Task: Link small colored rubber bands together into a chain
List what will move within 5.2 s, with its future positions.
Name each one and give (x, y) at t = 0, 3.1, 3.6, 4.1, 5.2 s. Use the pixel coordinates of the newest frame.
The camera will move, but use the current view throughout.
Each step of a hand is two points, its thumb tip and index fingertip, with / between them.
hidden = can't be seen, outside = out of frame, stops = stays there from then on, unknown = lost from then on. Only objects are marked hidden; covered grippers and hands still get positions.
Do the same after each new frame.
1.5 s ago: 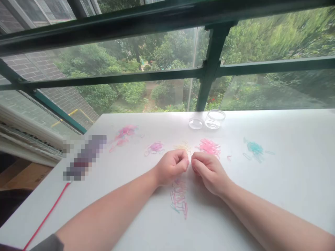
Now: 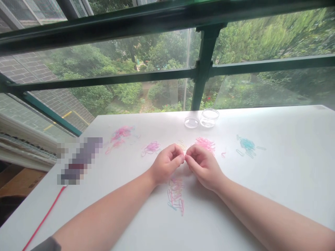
left hand: (185, 157)/(181, 159) (183, 163)/(180, 163) (182, 165)/(178, 164) (184, 164)/(178, 164) (186, 163)/(178, 164)

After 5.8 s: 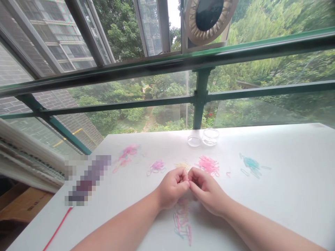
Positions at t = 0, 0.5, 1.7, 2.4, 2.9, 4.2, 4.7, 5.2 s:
left hand: (192, 184)/(183, 185) (191, 184)/(183, 185) (191, 185)/(184, 185) (191, 185)/(184, 185) (192, 185)/(184, 185) (192, 185)/(185, 185) (190, 178)/(185, 182) (189, 176)/(185, 179)

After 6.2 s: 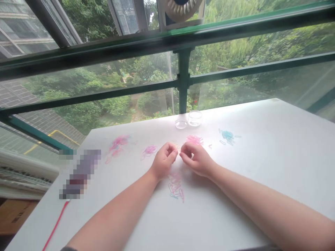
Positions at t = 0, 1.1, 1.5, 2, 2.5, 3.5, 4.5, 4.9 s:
small pink rubber band: (180, 153) (199, 136) (194, 143) hidden hidden hidden hidden hidden
short chain of colored rubber bands: hidden hidden hidden hidden (176, 189) hidden (179, 160) (178, 165)
left hand: (177, 151)/(175, 155) (170, 149)/(171, 155) (165, 163)/(164, 161) (179, 206)/(175, 186) (176, 194)/(174, 193) (193, 124)/(188, 140) (177, 151)/(177, 162) (174, 150)/(175, 163)
right hand: (181, 156)/(184, 157) (204, 138)/(198, 136) (197, 145)/(195, 147) (187, 188)/(187, 183) (185, 194)/(183, 193) (180, 178)/(181, 178) (179, 160)/(184, 163) (178, 169)/(183, 170)

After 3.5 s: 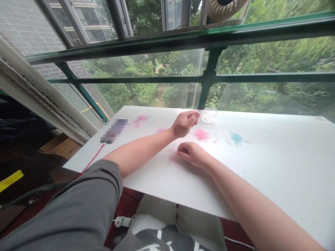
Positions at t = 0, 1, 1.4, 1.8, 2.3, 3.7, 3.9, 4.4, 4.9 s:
left hand: (199, 112)/(193, 125) (183, 133)/(181, 143) (180, 131)/(178, 143) (181, 134)/(180, 141) (184, 139)/(179, 143) (182, 134)/(177, 143) (183, 134)/(177, 143) (183, 136)/(178, 144) (183, 138)/(178, 145)
right hand: (179, 154)/(180, 155) (182, 140)/(186, 145) (179, 146)/(183, 150) (181, 141)/(185, 146) (183, 133)/(185, 139) (182, 139)/(185, 146) (182, 141)/(183, 147) (182, 141)/(184, 148) (180, 143)/(182, 150)

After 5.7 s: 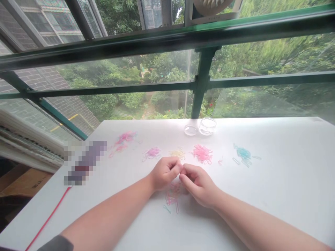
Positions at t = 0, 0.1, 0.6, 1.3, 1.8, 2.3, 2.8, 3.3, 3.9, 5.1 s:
short chain of colored rubber bands: (181, 172) (183, 169) (183, 169) (183, 170) (183, 170) (183, 171) (183, 164) (180, 168) stops
left hand: (183, 166)/(175, 174) (183, 166)/(175, 174) (184, 166)/(176, 176) (184, 170)/(177, 180) (182, 168)/(174, 178) (183, 169)/(175, 178) (174, 160)/(167, 170) (177, 170)/(165, 173) stops
right hand: (181, 175)/(188, 182) (183, 171)/(190, 179) (183, 170)/(190, 179) (183, 169)/(191, 178) (184, 168)/(191, 177) (182, 171)/(189, 179) (185, 168)/(192, 176) (183, 171)/(192, 177) (186, 170)/(193, 176) (186, 171)/(194, 177)

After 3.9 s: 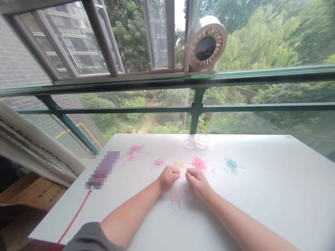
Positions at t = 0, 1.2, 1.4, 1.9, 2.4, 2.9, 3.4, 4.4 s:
short chain of colored rubber bands: (184, 174) (184, 175) (184, 177) (185, 178) (186, 177) (188, 177) (188, 177) (165, 166)
left hand: (180, 176)/(172, 179) (180, 176)/(172, 179) (183, 178)/(175, 182) (154, 171)/(154, 178) (160, 163)/(158, 164) (150, 164)/(152, 160) (167, 170)/(163, 155) (150, 169)/(153, 160)
right hand: (187, 176)/(193, 182) (187, 177)/(193, 182) (186, 178)/(192, 182) (187, 180)/(193, 184) (188, 180)/(193, 183) (190, 180)/(195, 183) (191, 181)/(197, 183) (168, 168)/(167, 169)

